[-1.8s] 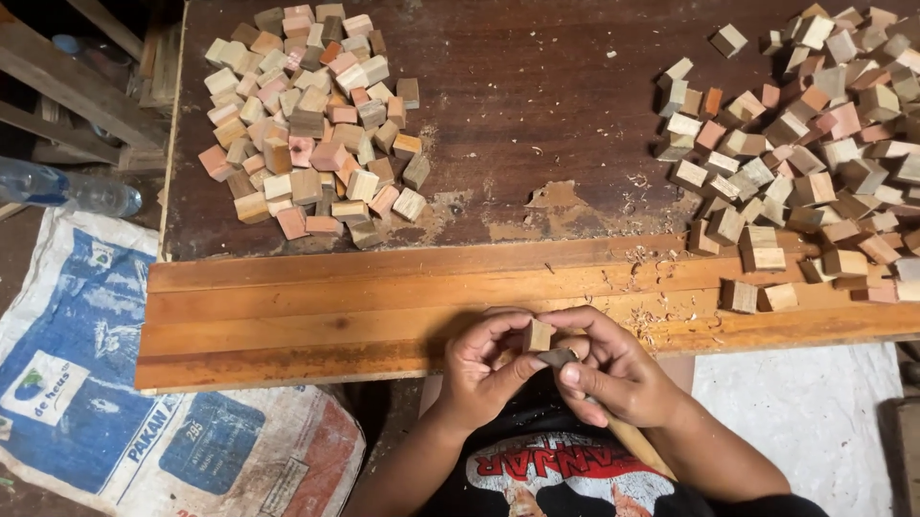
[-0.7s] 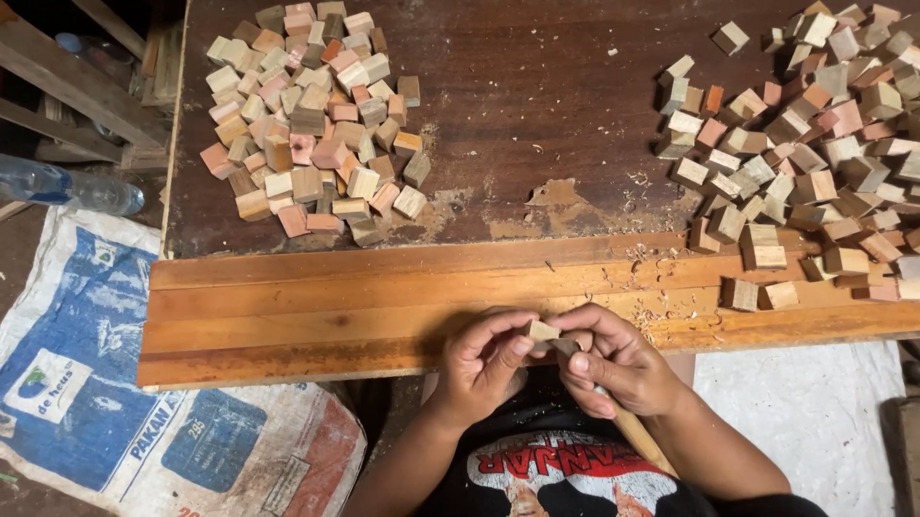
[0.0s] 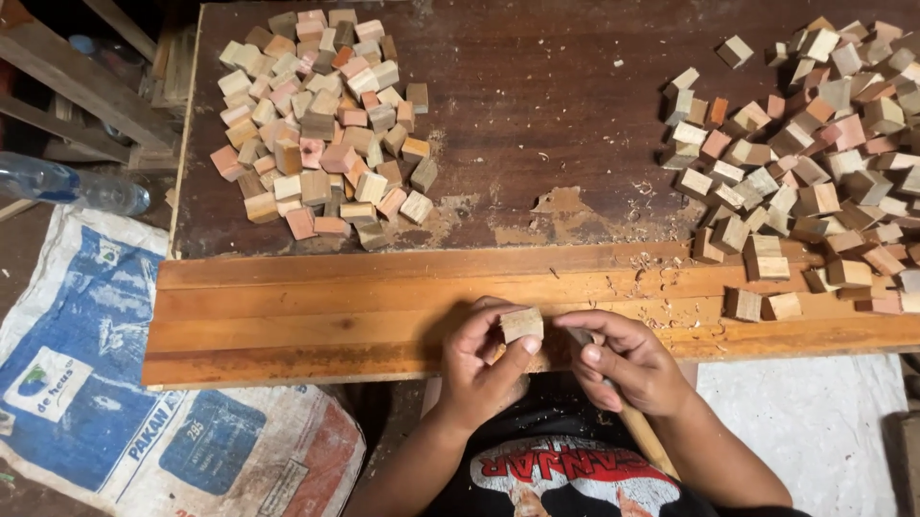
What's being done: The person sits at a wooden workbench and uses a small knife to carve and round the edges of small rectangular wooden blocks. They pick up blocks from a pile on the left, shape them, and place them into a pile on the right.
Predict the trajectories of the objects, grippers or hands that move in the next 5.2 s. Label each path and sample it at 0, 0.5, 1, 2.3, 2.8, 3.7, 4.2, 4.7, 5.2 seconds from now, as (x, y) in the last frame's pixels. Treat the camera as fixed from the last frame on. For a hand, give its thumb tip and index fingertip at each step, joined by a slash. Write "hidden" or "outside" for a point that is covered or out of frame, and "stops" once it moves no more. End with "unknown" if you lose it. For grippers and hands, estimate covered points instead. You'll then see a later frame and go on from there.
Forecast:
carving knife with long wooden handle: (624, 406) (609, 422) (611, 409) (614, 416) (611, 415) (610, 425) (618, 402) (607, 418) (615, 403)
tan wooden block: (522, 326) (536, 336) (538, 344) (544, 341) (539, 346) (542, 347) (546, 369) (536, 340) (547, 364)
left hand: (536, 342)/(529, 317) (540, 356)/(528, 312) (542, 353)/(533, 319) (540, 362)/(532, 331) (553, 369)/(544, 323) (543, 379)/(531, 343) (549, 399)/(546, 359) (525, 352)/(532, 329) (536, 373)/(547, 349)
right hand: (589, 351)/(563, 323) (557, 371)/(536, 318) (569, 360)/(542, 325) (574, 373)/(553, 338) (572, 369)/(548, 336) (564, 382)/(539, 340) (583, 352)/(561, 322) (568, 377)/(543, 335) (575, 356)/(555, 329)

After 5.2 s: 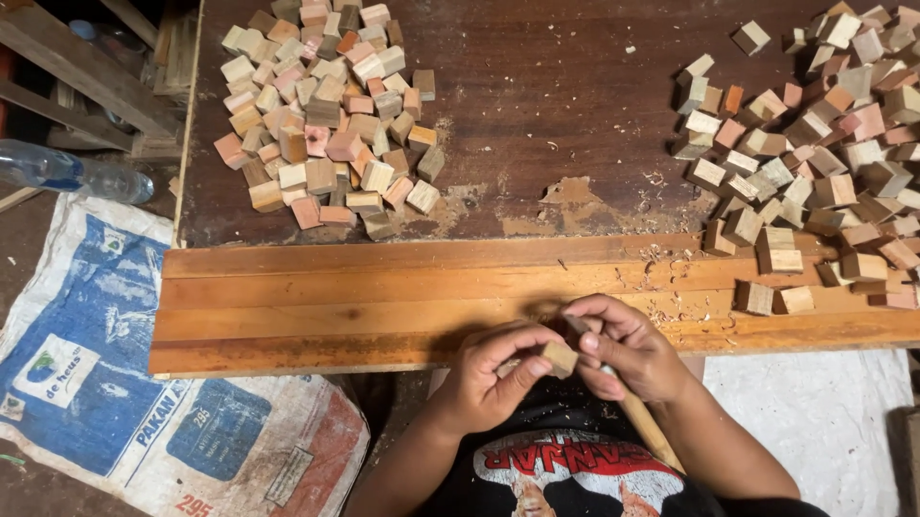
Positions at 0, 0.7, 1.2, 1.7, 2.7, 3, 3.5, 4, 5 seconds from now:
carving knife with long wooden handle: (627, 398) (553, 263) (711, 295) (793, 342) (739, 381) (675, 400) (620, 417) (619, 408) (624, 416)
tan wooden block: (559, 358) (437, 196) stops
pale cream wooden block: (691, 145) hidden hidden hidden (597, 185) (599, 308) (550, 327) (550, 344) (533, 352)
left hand: (548, 367)/(559, 342) (426, 196)/(428, 214) (603, 188)/(602, 128) (780, 148)/(786, 118) (579, 214)/(590, 223) (597, 324)/(602, 288) (549, 339)/(540, 299) (555, 343)/(547, 315) (541, 365)/(537, 326)
right hand: (586, 349)/(566, 322) (453, 162)/(443, 151) (659, 165)/(641, 132) (816, 227)/(826, 191) (731, 288)/(712, 243) (657, 323)/(636, 281) (564, 363)/(547, 305) (573, 356)/(551, 322) (588, 366)/(562, 326)

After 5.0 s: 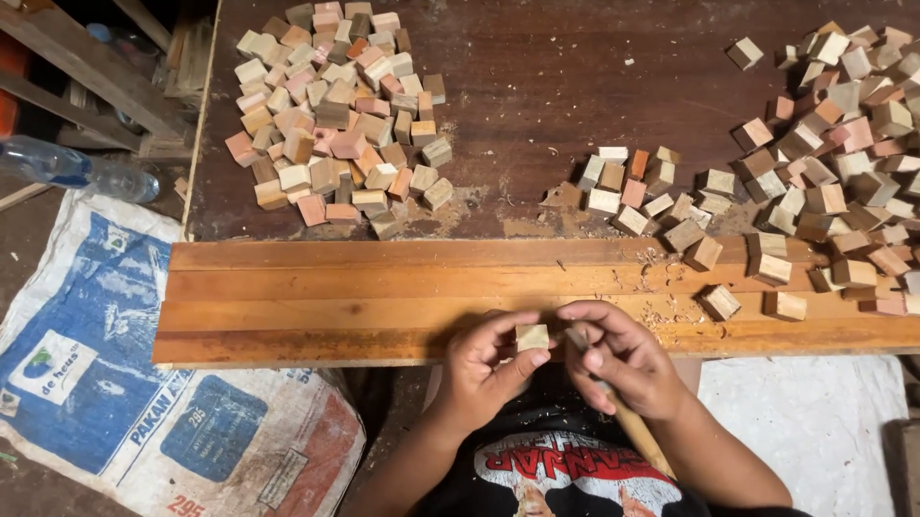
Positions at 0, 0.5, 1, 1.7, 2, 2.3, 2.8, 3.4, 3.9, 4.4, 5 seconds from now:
carving knife with long wooden handle: (620, 406) (607, 412) (615, 403) (605, 416) (617, 406) (622, 410) (612, 404) (619, 405) (600, 422) (607, 413) (617, 405)
pale cream wooden block: (532, 339) (530, 339) (531, 342) (533, 331) (549, 347) (539, 335) (537, 333) (509, 344) (521, 357) (527, 385) (507, 336)
left hand: (540, 358)/(536, 319) (532, 360)/(524, 327) (529, 355)/(513, 332) (533, 353)/(528, 314) (549, 370)/(542, 331) (540, 359)/(540, 318) (538, 355)/(534, 318) (533, 358)/(508, 332) (535, 381)/(508, 348) (525, 421)/(522, 380) (530, 343)/(528, 315)
right hand: (585, 359)/(561, 320) (564, 367)/(540, 335) (576, 345)/(550, 319) (563, 372)/(538, 317) (577, 351)/(554, 326) (586, 365)/(558, 312) (571, 354)/(544, 323) (586, 359)/(559, 320) (560, 387)/(530, 350) (565, 360)/(537, 340) (582, 356)/(556, 317)

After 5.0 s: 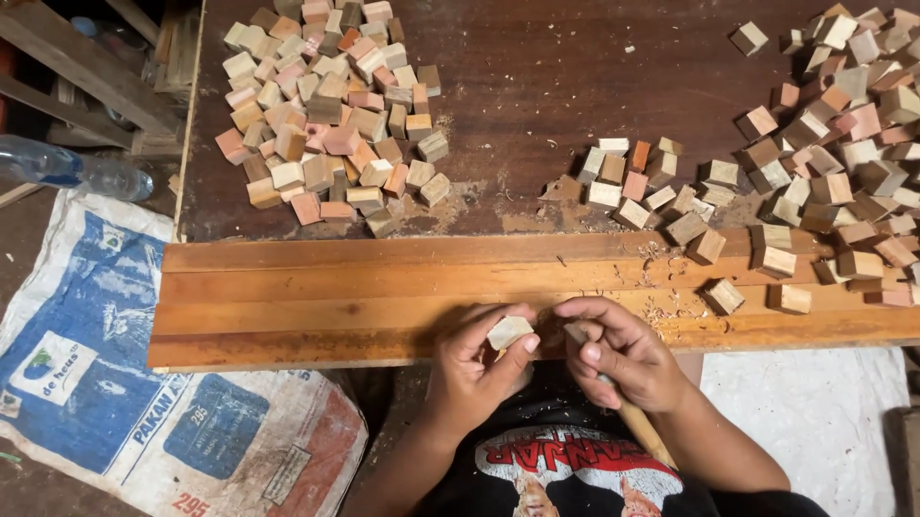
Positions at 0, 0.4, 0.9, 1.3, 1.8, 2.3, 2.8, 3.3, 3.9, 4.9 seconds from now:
carving knife with long wooden handle: (622, 402) (601, 416) (604, 407) (623, 402) (607, 411) (608, 404) (604, 424) (606, 417) (622, 402) (611, 412)
pale cream wooden block: (509, 333) (526, 327) (527, 327) (528, 343) (534, 334) (527, 321) (530, 347) (535, 354) (540, 343) (532, 341)
left hand: (532, 340)/(531, 312) (533, 348)/(520, 301) (536, 346)/(522, 303) (537, 364)/(544, 321) (534, 356)/(531, 322) (527, 344)/(525, 306) (537, 379)/(514, 337) (546, 384)/(522, 341) (542, 366)/(540, 327) (537, 359)/(527, 330)
right hand: (586, 352)/(559, 313) (550, 368)/(530, 312) (561, 357)/(535, 313) (597, 356)/(572, 314) (566, 366)/(542, 334) (570, 357)/(545, 330) (560, 387)/(527, 325) (565, 375)/(537, 341) (592, 350)/(569, 323) (569, 371)/(541, 330)

